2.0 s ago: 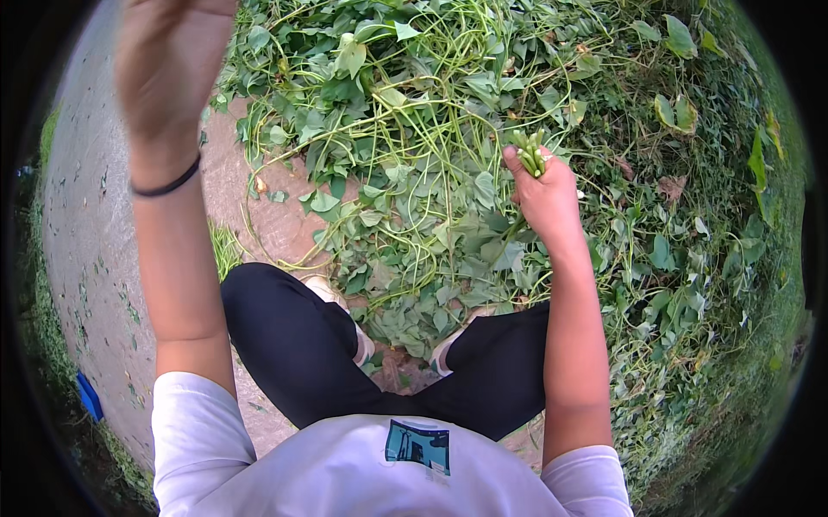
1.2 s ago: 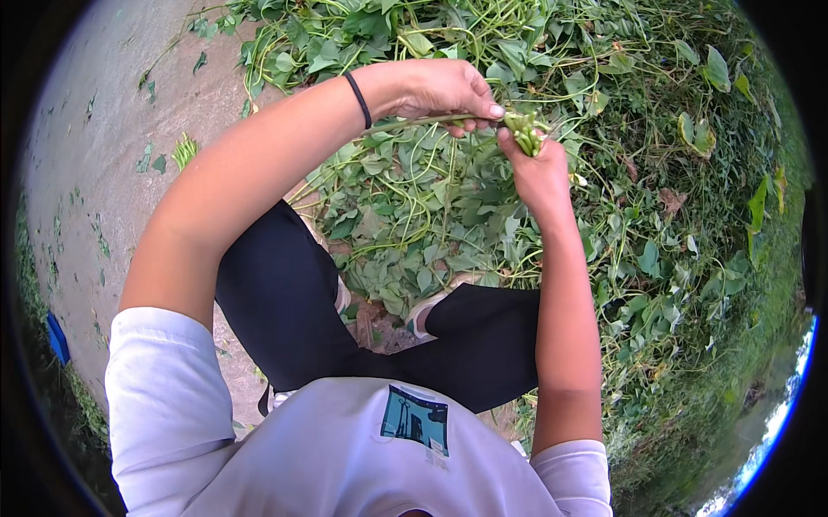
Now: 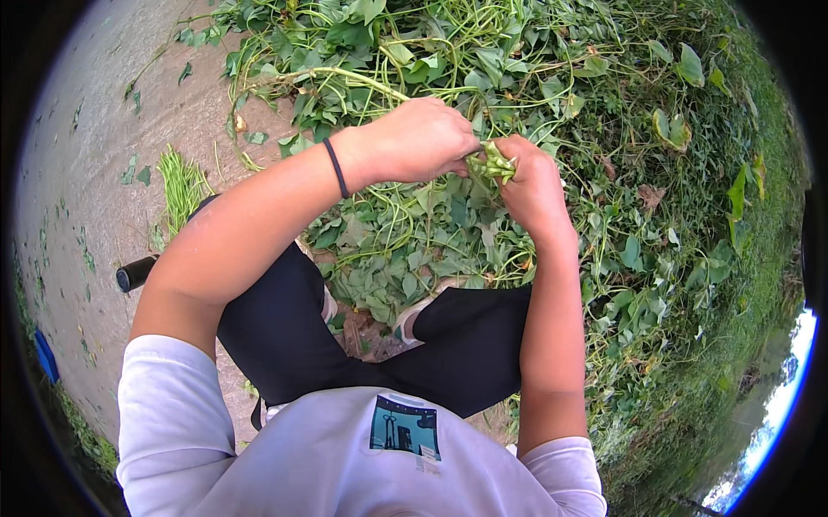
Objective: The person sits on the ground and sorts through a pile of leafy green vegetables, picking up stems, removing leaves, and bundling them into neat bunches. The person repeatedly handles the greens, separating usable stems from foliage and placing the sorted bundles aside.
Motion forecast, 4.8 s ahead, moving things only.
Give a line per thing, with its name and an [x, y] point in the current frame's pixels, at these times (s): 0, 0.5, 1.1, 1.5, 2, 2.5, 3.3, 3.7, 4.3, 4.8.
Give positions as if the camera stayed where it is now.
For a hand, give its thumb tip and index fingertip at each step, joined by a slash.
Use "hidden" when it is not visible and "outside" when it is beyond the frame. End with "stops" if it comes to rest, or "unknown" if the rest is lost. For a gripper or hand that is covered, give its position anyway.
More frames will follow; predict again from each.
bunch of green leafy stems: [494, 169] [534, 177] [509, 166] [552, 170] [502, 170] [535, 162] [501, 156] [546, 164] [509, 144] [474, 150]
long green vine: [420, 107] [408, 83] [443, 128] [424, 94] [432, 116] [422, 110] [430, 121] [414, 106] [437, 114] [395, 116]
left hand: [456, 164]/[460, 148] [445, 81]/[426, 91] [478, 142]/[470, 134] [453, 141]/[445, 139] [459, 165]/[453, 156] [449, 174]/[450, 162] [461, 158]/[458, 155] [450, 81]/[447, 99] [472, 97]/[452, 124] [456, 97]/[435, 119]
right hand: [498, 169]/[491, 152] [504, 169]/[511, 162] [476, 158]/[476, 169] [524, 158]/[524, 146] [504, 178]/[499, 157] [507, 166]/[509, 152] [504, 166]/[512, 165] [510, 154]/[518, 161] [476, 128]/[478, 116] [443, 131]/[449, 130]

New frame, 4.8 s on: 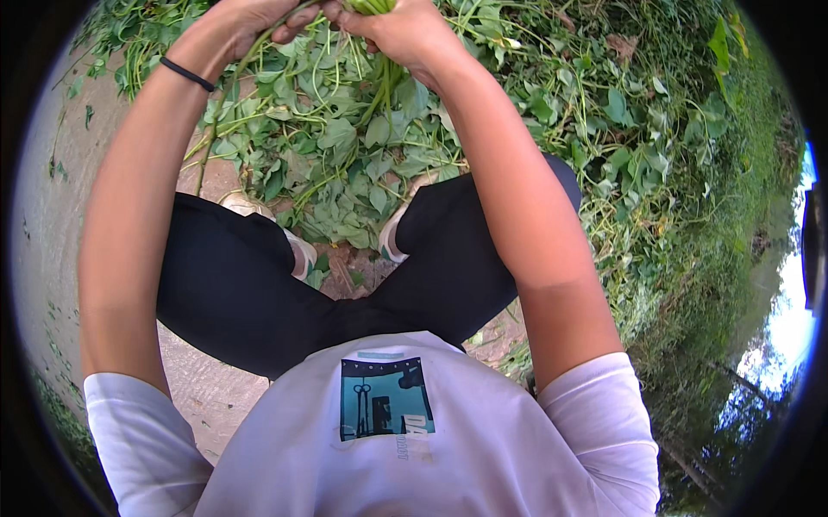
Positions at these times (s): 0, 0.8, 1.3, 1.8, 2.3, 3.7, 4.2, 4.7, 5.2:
bunch of green leafy stems: [383, 26] [418, 29] outside [425, 22] [408, 13] [466, 0] [406, 13] [446, 23] [409, 12]
long green vine: [272, 28] [306, 28] [303, 36] [322, 41] [334, 34] [305, 13] [298, 27] [318, 22] [303, 24]
left hand: outside/[320, 11] [335, 32]/[342, 15] [332, 41]/[320, 41] [362, 58]/[359, 46] [375, 32]/[366, 30] [323, 31]/[339, 23] [350, 27]/[333, 29] [336, 35]/[359, 20] [352, 34]/[336, 34]
right hand: [333, 18]/[344, 17] [399, 44]/[403, 38] outside [403, 51]/[411, 45] [409, 30]/[418, 28] [435, 16]/[439, 2] [405, 22]/[409, 12] [418, 48]/[406, 35] [422, 15]/[415, 11]

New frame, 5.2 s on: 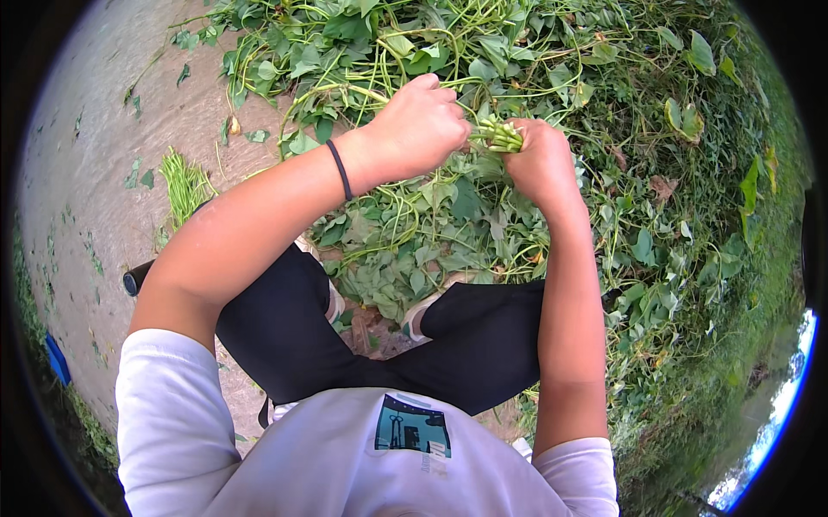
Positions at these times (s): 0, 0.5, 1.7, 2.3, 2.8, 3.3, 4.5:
bunch of green leafy stems: [503, 140] [508, 150] [514, 139] [511, 147] [493, 147] [538, 145] [667, 202]
long green vine: [420, 119] [394, 108] [430, 118] [415, 130] [419, 130] [443, 109] [600, 154]
left hand: [456, 144]/[444, 140] [407, 118]/[403, 118] [474, 99]/[468, 120] [449, 144]/[436, 137] [463, 136]/[446, 140] [469, 99]/[463, 128] [491, 96]/[520, 50]
right hand: [512, 145]/[507, 140] [518, 156]/[523, 145] [473, 138]/[475, 124] [513, 152]/[513, 136] [495, 158]/[506, 147] [502, 140]/[515, 128] [661, 201]/[666, 187]

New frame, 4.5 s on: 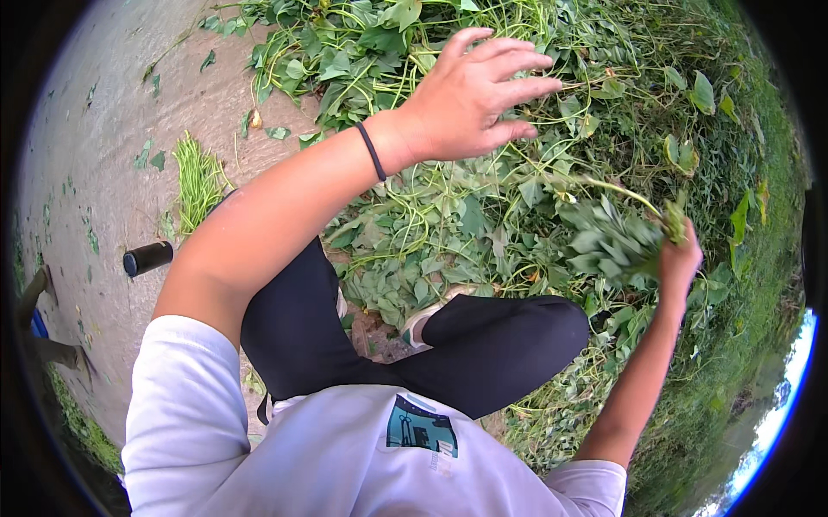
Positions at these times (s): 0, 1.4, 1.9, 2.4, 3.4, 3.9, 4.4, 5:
bunch of green leafy stems: [665, 233] [460, 156] [427, 100] [440, 102] [455, 104] [472, 129] [456, 119] [438, 100]
long green vine: [608, 186] [590, 232] stops
left hand: [527, 127]/[558, 91] [488, 137]/[485, 143] [457, 54]/[460, 75] [454, 51]/[450, 74] [475, 79]/[488, 95] [510, 101]/[497, 129] [485, 74]/[475, 95] [456, 47]/[462, 73]
right hand: [659, 231]/[665, 219] [467, 109]/[456, 116] unknown

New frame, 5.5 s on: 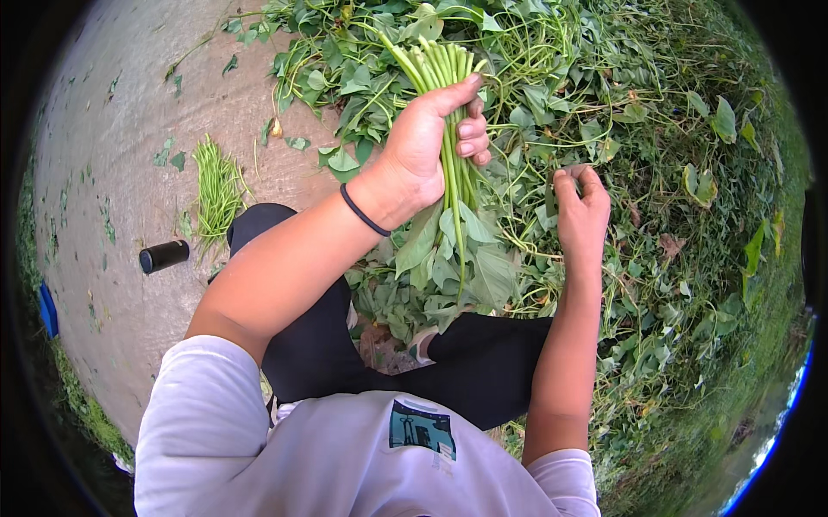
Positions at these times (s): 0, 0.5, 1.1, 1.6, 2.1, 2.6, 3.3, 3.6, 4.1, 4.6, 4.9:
bunch of green leafy stems: [454, 133] [452, 133] [432, 111] [479, 125] [484, 126] [503, 122] [462, 98] [478, 112] [459, 92] [471, 92] [490, 103]
left hand: [470, 73]/[472, 110] [467, 69]/[470, 101] [438, 54]/[443, 80] [508, 119]/[495, 124] [507, 123]/[490, 129] [523, 118]/[499, 120] [483, 80]/[469, 89] [501, 94]/[483, 99] [477, 82]/[458, 94] [493, 75]/[480, 86] [509, 89]/[488, 91]
right hand: [559, 171]/[559, 180] [511, 181]/[511, 182] [469, 195]/[481, 190] [545, 186]/[544, 186] [510, 182]/[524, 181] [515, 175]/[517, 188] [484, 210]/[511, 213] [485, 187]/[499, 195] [414, 326]/[427, 332] [510, 193]/[517, 179] [549, 165]/[542, 168]

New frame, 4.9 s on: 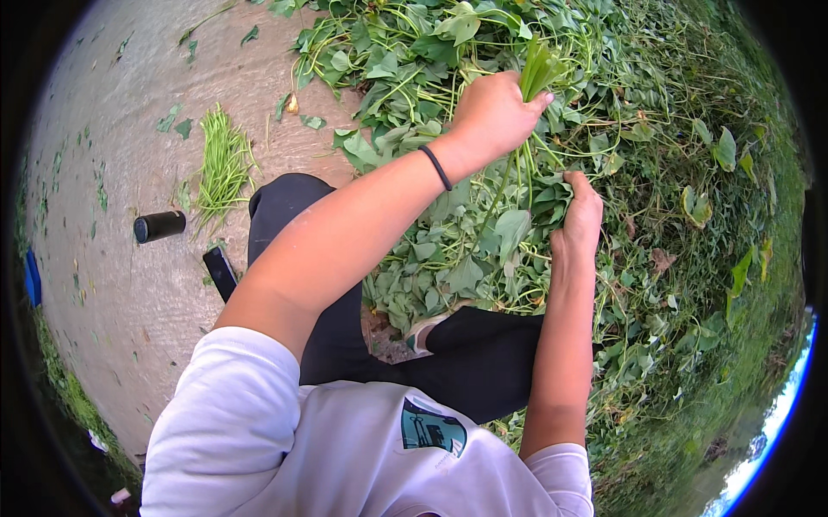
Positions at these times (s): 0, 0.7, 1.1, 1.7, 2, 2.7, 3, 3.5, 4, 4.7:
bunch of green leafy stems: [528, 106] [522, 85] [465, 27] [441, 40] [479, 59] [514, 91] [541, 139] [525, 141] [524, 140] [496, 104]
left hand: [548, 95]/[526, 94] [543, 62]/[524, 66] outside/[481, 3] outside outside/[497, 24] [551, 72]/[539, 80] [582, 127]/[572, 122] [563, 92]/[555, 105] [548, 92]/[543, 104] [510, 30]/[513, 54]
right hand: [570, 170]/[563, 172] [564, 171]/[558, 172] [477, 220]/[485, 205] [626, 261]/[642, 262] [499, 192]/[512, 179] [637, 187]/[665, 201] [506, 181]/[527, 149] [548, 184]/[565, 165] [530, 184]/[533, 180] [578, 190]/[570, 177]

